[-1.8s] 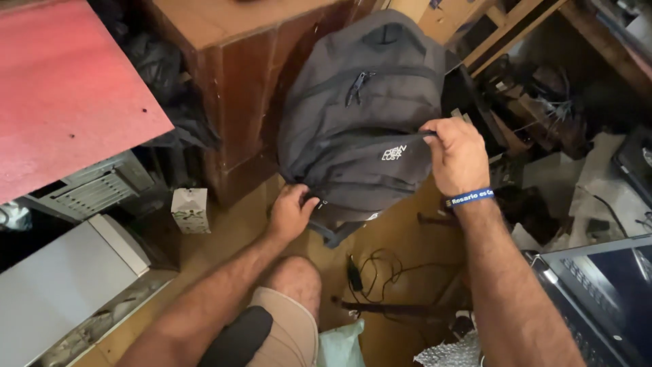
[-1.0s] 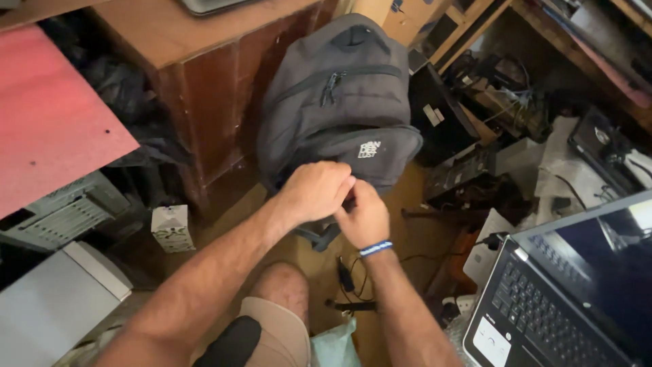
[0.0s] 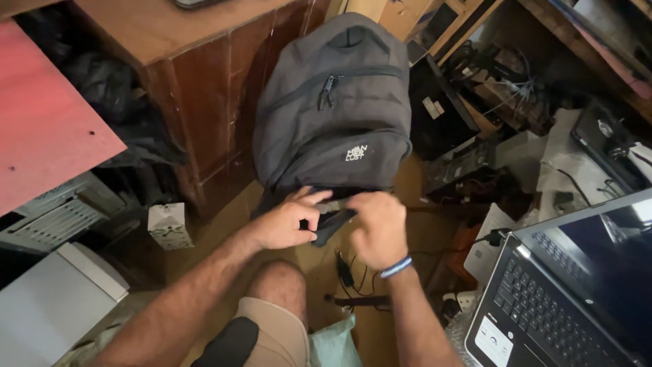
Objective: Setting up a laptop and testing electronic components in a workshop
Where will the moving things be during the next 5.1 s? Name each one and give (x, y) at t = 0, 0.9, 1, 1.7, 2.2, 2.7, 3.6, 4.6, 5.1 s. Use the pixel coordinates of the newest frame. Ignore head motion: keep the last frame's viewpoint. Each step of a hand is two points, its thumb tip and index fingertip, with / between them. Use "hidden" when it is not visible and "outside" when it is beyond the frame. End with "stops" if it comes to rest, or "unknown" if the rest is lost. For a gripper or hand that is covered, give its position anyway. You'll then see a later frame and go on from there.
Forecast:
dark gray backpack: (334, 117) (328, 127) (328, 127) (338, 124) (343, 143) (334, 138) (379, 131) (329, 95) (328, 97)
black plastic stool: (326, 233) (326, 233) (326, 233) (326, 233) (326, 233) (326, 233) (326, 233) (326, 233) (319, 209)
white case of USB drives: hidden hidden hidden (360, 198) outside outside stops
white La Fachia case lid: hidden hidden hidden (365, 193) outside outside stops
left hand: (314, 237)/(311, 231) (348, 215)/(336, 208) (343, 218)/(338, 211) (341, 199)/(346, 169) outside (448, 303)/(462, 289) (343, 93)/(338, 89) (303, 97)/(284, 79) (308, 178)/(270, 147)
right hand: (364, 229)/(346, 203) (353, 241)/(348, 236) (355, 239)/(350, 234) (361, 227)/(360, 223) (361, 224)/(356, 216) (392, 217)/(386, 229) (373, 192)/(344, 198) (387, 175)/(385, 172) (335, 197)/(349, 191)

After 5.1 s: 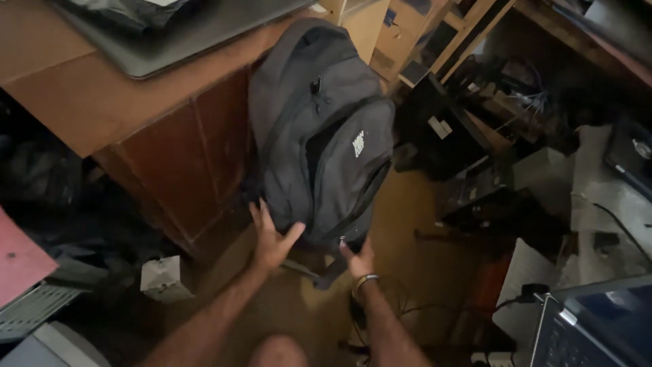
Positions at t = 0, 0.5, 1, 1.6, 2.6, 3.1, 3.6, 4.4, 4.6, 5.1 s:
dark gray backpack: (321, 138) (327, 133) (315, 123) (350, 148) stops
black plastic stool: (318, 263) (295, 271) (295, 255) (325, 280) stops
left hand: (303, 229)/(261, 196) (280, 216)/(249, 200) (272, 222)/(280, 230) (359, 326)/(368, 324) outside outside outside outside outside outside
right hand: (337, 241)/(353, 232) (309, 267)/(332, 249) (313, 247)/(328, 239) outside outside outside outside outside outside outside

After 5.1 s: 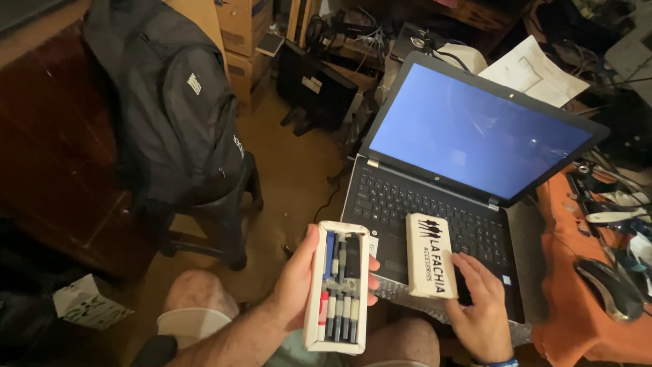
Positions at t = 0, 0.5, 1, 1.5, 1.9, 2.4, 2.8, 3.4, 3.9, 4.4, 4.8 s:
white case of USB drives: (338, 287) (355, 282) (361, 295) (359, 295) (360, 296) (360, 297) (359, 296) (358, 290) stops
left hand: (313, 224)/(373, 253) (332, 223)/(383, 246) (344, 233)/(385, 235) (343, 234)/(384, 233) (345, 235)/(385, 236) (345, 236)/(385, 240) (343, 236)/(380, 235) (337, 229)/(379, 240) (338, 231)/(380, 238) (340, 231)/(382, 241) (336, 228)/(381, 240)
right hand: (447, 291)/(454, 256) (414, 293)/(416, 267) (361, 288)/(369, 243) (360, 287)/(363, 243) (361, 291)/(366, 247) (363, 293)/(373, 261) (361, 294)/(366, 251) (352, 291)/(368, 256) (356, 288)/(363, 252) (360, 286)/(372, 254) (371, 280)/(387, 267)

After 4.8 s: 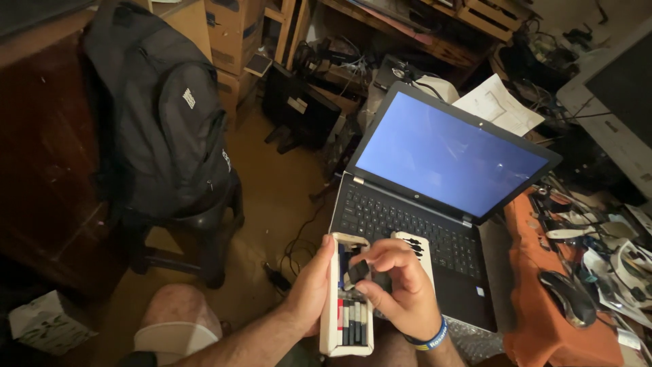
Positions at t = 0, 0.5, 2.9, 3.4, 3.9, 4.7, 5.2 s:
white case of USB drives: (347, 295) (350, 296) (185, 239) outside outside outside hidden
white La Fachia case lid: (415, 255) hidden hidden (120, 224) outside outside hidden
small black USB drive: (357, 273) (393, 267) hidden hidden hidden hidden hidden
left hand: (327, 236)/(369, 248) (329, 236)/(375, 264) (114, 208)/(163, 215) outside unknown
right hand: (361, 284)/(376, 270) (403, 275)/(417, 251) unknown

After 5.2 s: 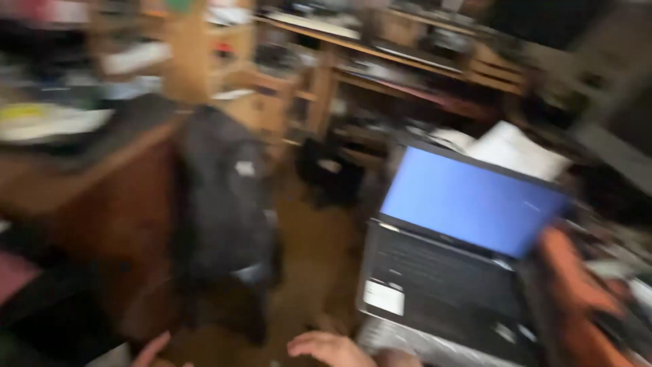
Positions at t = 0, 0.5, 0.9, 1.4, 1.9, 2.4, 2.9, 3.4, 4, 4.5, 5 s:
small black USB drive: hidden (523, 348) (513, 337) (443, 332) (441, 329) (434, 329) (431, 328) (433, 327) (432, 307) stops
right hand: (307, 360)/(292, 353) (515, 350)/(520, 331) (507, 346)/(514, 325) (448, 345)/(464, 332) (445, 339)/(448, 323) (428, 334)/(431, 320) (422, 333)/(427, 320) (427, 334)/(431, 320) (426, 315)/(429, 302) (423, 316)/(431, 301) (429, 312)/(432, 296)

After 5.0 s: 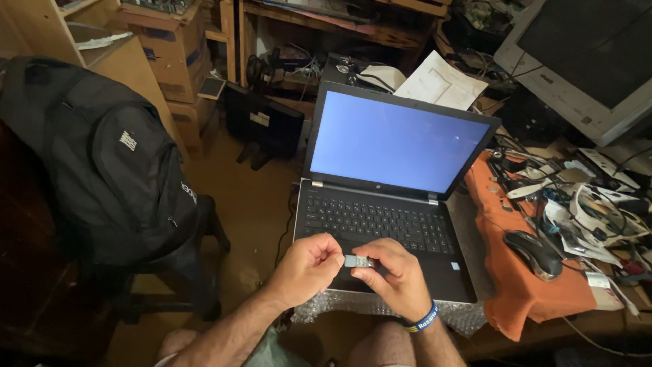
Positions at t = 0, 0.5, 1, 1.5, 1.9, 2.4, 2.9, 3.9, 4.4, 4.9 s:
small black USB drive: (358, 262) (362, 268) (347, 264) (349, 276) (349, 295) (349, 303) (383, 273) (396, 260) stops
left hand: (340, 257)/(336, 268) (349, 270)/(348, 277) (349, 277)/(358, 272) (360, 288)/(368, 279) (359, 298)/(369, 285) (361, 304)/(353, 302) (332, 323)/(333, 273) (302, 283)/(303, 270) (341, 284)/(330, 260) (345, 283)/(330, 265)
right hand: (353, 273)/(356, 255) (354, 279)/(362, 260) (349, 288)/(348, 276) (359, 291)/(351, 283) (368, 293)/(358, 288) (360, 303)/(358, 308) (392, 285)/(393, 273) (413, 278)/(422, 260) (417, 274)/(420, 261) (420, 273)/(420, 262)

